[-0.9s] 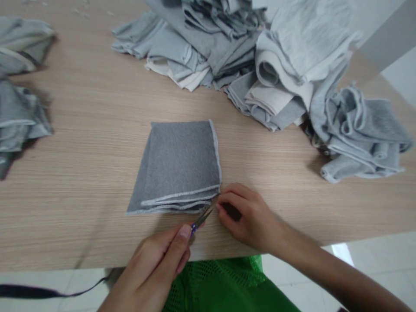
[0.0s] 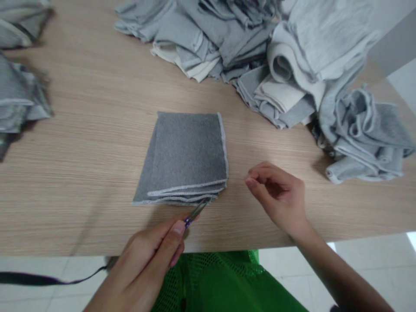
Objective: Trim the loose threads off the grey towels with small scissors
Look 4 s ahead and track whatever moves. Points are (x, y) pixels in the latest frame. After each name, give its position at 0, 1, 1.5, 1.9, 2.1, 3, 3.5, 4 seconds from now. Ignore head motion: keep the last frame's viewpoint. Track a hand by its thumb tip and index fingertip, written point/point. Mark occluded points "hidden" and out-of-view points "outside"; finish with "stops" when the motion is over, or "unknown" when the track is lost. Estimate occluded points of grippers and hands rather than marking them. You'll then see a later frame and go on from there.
small purple-handled thread scissors: (192, 218) hidden hidden hidden (182, 217) (194, 199) (200, 198) (209, 192)

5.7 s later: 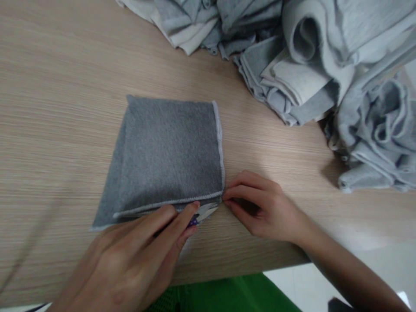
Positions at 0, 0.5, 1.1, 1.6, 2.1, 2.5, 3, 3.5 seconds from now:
small purple-handled thread scissors: (197, 217) (198, 215) (197, 216) (197, 216) (187, 218) (177, 219) (171, 216) (166, 216)
right hand: (230, 204)/(221, 204) (231, 204)/(222, 205) (230, 203)/(222, 204) (230, 204)/(222, 206) (230, 203)/(222, 205) (222, 219)/(218, 210) (212, 219)/(219, 210) (220, 212)/(212, 210)

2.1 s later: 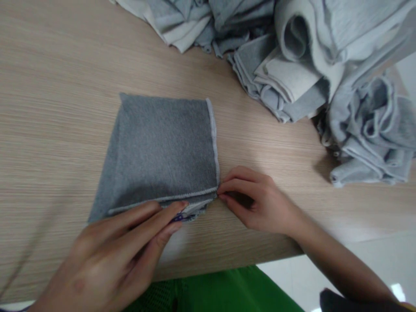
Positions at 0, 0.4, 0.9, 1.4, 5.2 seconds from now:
small purple-handled thread scissors: (183, 214) (172, 215) (166, 211) (161, 212) hidden
left hand: (164, 231)/(181, 211) (158, 232)/(174, 209) (163, 230)/(170, 202) (160, 228)/(165, 203) unknown
right hand: (224, 198)/(216, 201) (216, 214)/(212, 205) (207, 215)/(214, 205) (215, 207)/(207, 205) (22, 7)/(17, 9)

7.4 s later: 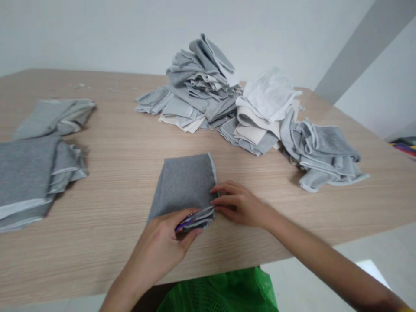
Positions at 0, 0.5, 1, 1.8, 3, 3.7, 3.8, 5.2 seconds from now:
small purple-handled thread scissors: (187, 223) (186, 228) (189, 226) (189, 221) hidden (195, 239) stops
left hand: (198, 227)/(201, 214) (194, 225)/(198, 222) (191, 224)/(196, 219) (189, 218)/(192, 214) unknown
right hand: (217, 211)/(211, 208) (216, 205)/(214, 205) (218, 211)/(211, 212) (209, 233)/(205, 228) (209, 228)/(206, 230) stops

